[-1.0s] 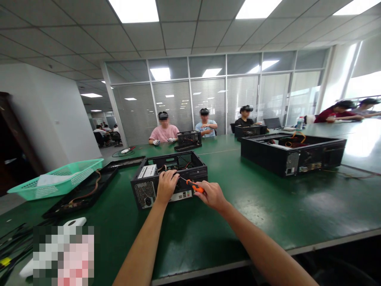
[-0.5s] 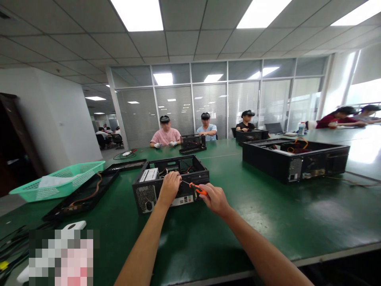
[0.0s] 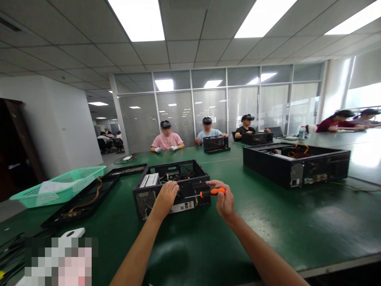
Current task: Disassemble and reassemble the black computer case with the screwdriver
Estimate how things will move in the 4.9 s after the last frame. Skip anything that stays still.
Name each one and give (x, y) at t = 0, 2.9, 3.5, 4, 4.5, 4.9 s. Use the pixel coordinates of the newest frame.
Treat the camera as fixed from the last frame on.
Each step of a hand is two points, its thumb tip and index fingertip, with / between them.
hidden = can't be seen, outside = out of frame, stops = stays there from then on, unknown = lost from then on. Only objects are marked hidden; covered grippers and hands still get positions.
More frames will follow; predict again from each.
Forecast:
orange-handled screwdriver: (210, 193) (218, 164) (149, 187) (203, 181) (201, 179) (202, 182)
small black computer case: (171, 188) (174, 151) stops
black computer case with colored cables: (295, 164) (263, 188) (188, 205) (183, 188) stops
left hand: (177, 192)/(180, 191) (227, 263)/(234, 263) unknown
right hand: (219, 193)/(214, 187) (217, 168)/(217, 168) (151, 192)/(150, 188) (199, 178)/(204, 176) (198, 177)/(202, 176) (198, 181)/(201, 178)

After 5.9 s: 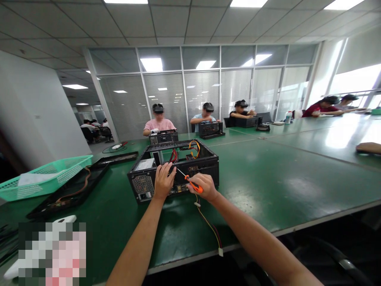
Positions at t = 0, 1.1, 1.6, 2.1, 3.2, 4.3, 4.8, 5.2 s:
orange-handled screwdriver: (191, 182) (191, 182) (189, 182) (186, 183) (188, 182) (186, 181) (181, 186) (181, 183)
right hand: (189, 187)/(189, 182) (187, 187)/(188, 182) (187, 197)/(187, 180) (182, 197)/(186, 188) (187, 189)/(189, 184) (188, 193)/(185, 191) (181, 197)/(178, 191) (185, 195)/(179, 193)

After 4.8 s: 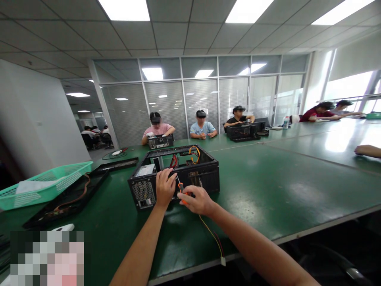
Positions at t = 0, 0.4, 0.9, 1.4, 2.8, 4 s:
right hand: (182, 203)/(179, 197) (186, 200)/(180, 198) (184, 202)/(185, 195) (186, 199)/(186, 193) (187, 197)/(189, 191) (186, 198)/(186, 191)

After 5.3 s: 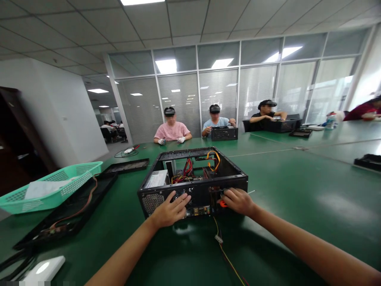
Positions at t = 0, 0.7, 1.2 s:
orange-handled screwdriver: (231, 201) (200, 167) (214, 221)
black computer case with colored cables: (192, 184) (182, 150) (182, 150)
left hand: (181, 213)/(185, 214) (175, 186)/(174, 186) (185, 226)/(184, 223)
right hand: (222, 200)/(224, 200) (196, 170)/(201, 172) (221, 222)/(215, 220)

